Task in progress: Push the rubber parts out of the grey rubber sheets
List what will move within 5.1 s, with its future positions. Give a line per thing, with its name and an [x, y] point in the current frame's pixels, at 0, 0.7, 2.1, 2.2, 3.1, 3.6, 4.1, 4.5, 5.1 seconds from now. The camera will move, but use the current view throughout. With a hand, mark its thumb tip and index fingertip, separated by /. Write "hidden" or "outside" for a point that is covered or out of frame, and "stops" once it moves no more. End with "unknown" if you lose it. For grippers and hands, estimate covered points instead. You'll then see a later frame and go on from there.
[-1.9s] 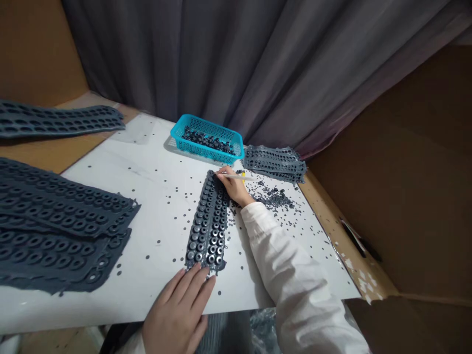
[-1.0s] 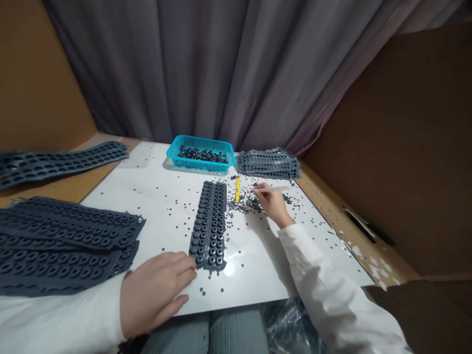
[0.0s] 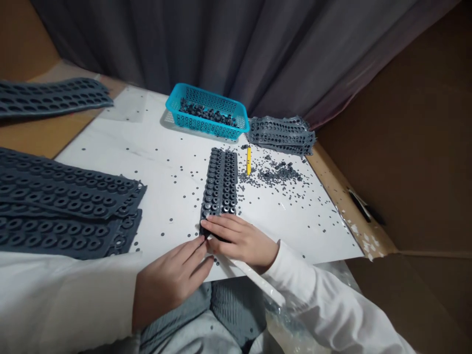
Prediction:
thin white stick tool: [252, 275] [267, 228] [262, 261] [268, 241] [259, 240] [251, 250] [253, 230] [253, 222] [249, 213]
left hand: [203, 267]/[213, 259] [200, 264]/[213, 258] [199, 261]/[211, 257] [199, 259]/[211, 257] [201, 256]/[211, 257] stops
right hand: [214, 249]/[211, 244] [247, 211]/[241, 200] [226, 224]/[218, 219] [232, 220]/[225, 214] [222, 225]/[215, 219] [217, 222]/[210, 218] [217, 221]/[211, 217] [220, 207]/[213, 204] [220, 198]/[214, 196]

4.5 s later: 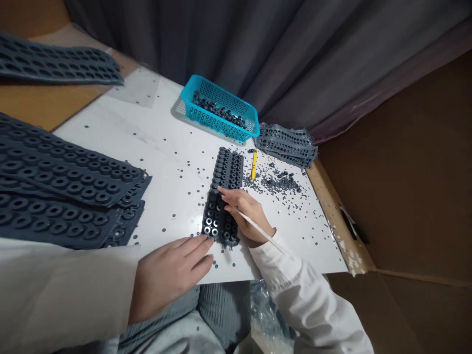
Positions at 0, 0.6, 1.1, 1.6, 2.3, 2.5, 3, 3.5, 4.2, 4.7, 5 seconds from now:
thin white stick tool: [260, 229] [255, 219] [251, 221] [253, 209] [254, 192] [255, 194] [253, 199] [249, 181] [249, 194] [249, 181] [249, 185]
left hand: [205, 260]/[211, 258] [206, 260]/[211, 259] [205, 260]/[211, 258] [204, 263]/[210, 258] [203, 266]/[210, 258] [203, 266]/[210, 258] [200, 268]/[210, 258] [196, 277]/[211, 259] [199, 276]/[211, 258] [193, 274]/[210, 258] [190, 281]/[211, 258]
right hand: [226, 209]/[220, 205] [227, 200]/[221, 196] [221, 200]/[216, 197] [224, 197]/[219, 194] [230, 181]/[224, 178] [228, 186]/[223, 184] [224, 186]/[217, 184] [228, 176]/[223, 175] [226, 175]/[222, 174] stops

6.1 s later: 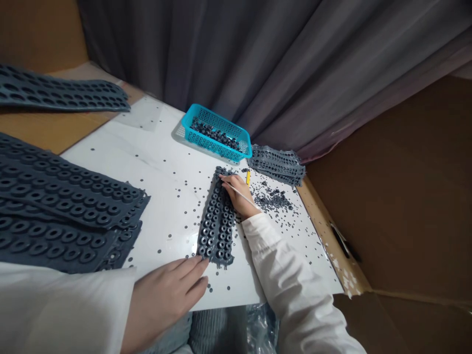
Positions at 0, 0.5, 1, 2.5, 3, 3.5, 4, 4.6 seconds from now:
thin white stick tool: [243, 196] [249, 186] [247, 191] [245, 188] [239, 197] [241, 187] [243, 181] [242, 181]
left hand: [188, 310]/[206, 281] [190, 305]/[206, 280] [196, 300]/[207, 280] [190, 308]/[206, 280] [193, 306]/[206, 280] [196, 300]/[207, 280] [192, 295]/[206, 280] [189, 292]/[207, 282]
right hand: [223, 184]/[219, 183] [232, 179]/[229, 179] [225, 187]/[222, 186] [224, 184]/[220, 181] [223, 182]/[220, 181] [223, 181]/[221, 180] [228, 173]/[227, 172] [230, 170]/[228, 168]

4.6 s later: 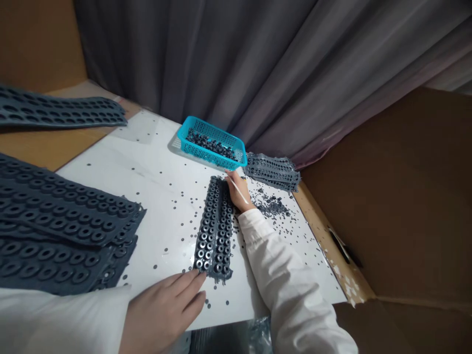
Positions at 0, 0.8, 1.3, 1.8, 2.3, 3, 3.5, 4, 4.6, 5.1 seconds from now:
grey rubber sheet with rings: [217, 225] [223, 226] [221, 227] [219, 226] [220, 223] [217, 224] [211, 224] [214, 224] [222, 224] [248, 224]
thin white stick tool: [238, 190] [288, 206] [241, 190] [236, 192] [238, 189] [241, 184] [246, 185] [291, 175] [273, 179] [301, 191]
left hand: [186, 309]/[205, 297] [205, 271]/[208, 280] [202, 272]/[211, 283] [199, 271]/[208, 284] [200, 270]/[210, 282] [217, 189]/[214, 176] [215, 181]/[214, 176] [222, 184]/[220, 173] [230, 185]/[227, 173] [249, 183]/[241, 171]
right hand: [226, 179]/[224, 177] [270, 197]/[266, 199] [224, 184]/[221, 184] [221, 186]/[219, 185] unknown

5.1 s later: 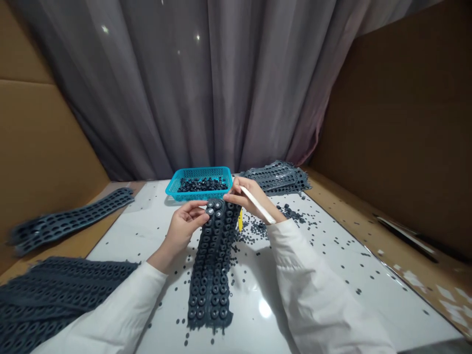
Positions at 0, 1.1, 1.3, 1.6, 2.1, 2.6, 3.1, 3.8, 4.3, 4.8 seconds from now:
grey rubber sheet with rings: [215, 257] [239, 198] [244, 197] [241, 196] [241, 207] [244, 204] [251, 205] [242, 213] [249, 219] [251, 220]
thin white stick tool: [255, 203] [290, 181] [294, 183] [296, 182] [295, 179] [301, 179] [309, 187] [295, 178] [292, 178] [296, 177]
left hand: [208, 215]/[207, 204] [218, 224]/[218, 219] [215, 221]/[216, 215] [215, 218]/[213, 215] [219, 217]/[217, 224] [218, 223]/[217, 228] [214, 223]/[217, 221] [217, 228]/[222, 220] [222, 214]/[242, 217] [237, 244]/[239, 212]
right hand: [221, 198]/[241, 194] [274, 164]/[287, 171] [280, 162]/[291, 171] [281, 160]/[292, 170] [278, 163]/[291, 173] [281, 158]/[294, 169] [290, 161]/[293, 172] [275, 163]/[286, 172] [280, 160]/[291, 171] [281, 161]/[292, 171]

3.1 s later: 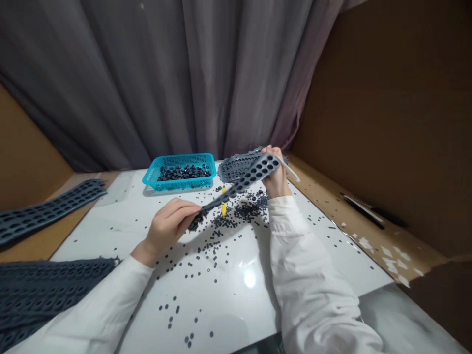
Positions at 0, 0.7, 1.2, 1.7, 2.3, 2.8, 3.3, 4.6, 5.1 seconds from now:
grey rubber sheet with rings: [235, 190] [227, 198] [233, 203] [234, 204] [234, 208] [231, 207] [230, 211] outside outside
thin white stick tool: [288, 168] [276, 161] [273, 160] [277, 159] [277, 160] [268, 160] [288, 157] [241, 164] [266, 155]
left hand: [195, 209]/[198, 207] [197, 214]/[203, 205] [203, 199]/[224, 201] [219, 228]/[221, 197] [211, 221]/[224, 203] [196, 197]/[226, 201] [212, 226]/[214, 202] outside outside
right hand: [271, 143]/[274, 154] [257, 146]/[267, 155] [262, 143]/[273, 153] [263, 143]/[273, 153] [263, 145]/[273, 155] [250, 152]/[265, 156] [253, 143]/[265, 148] [214, 159]/[222, 166] [242, 145]/[241, 155]

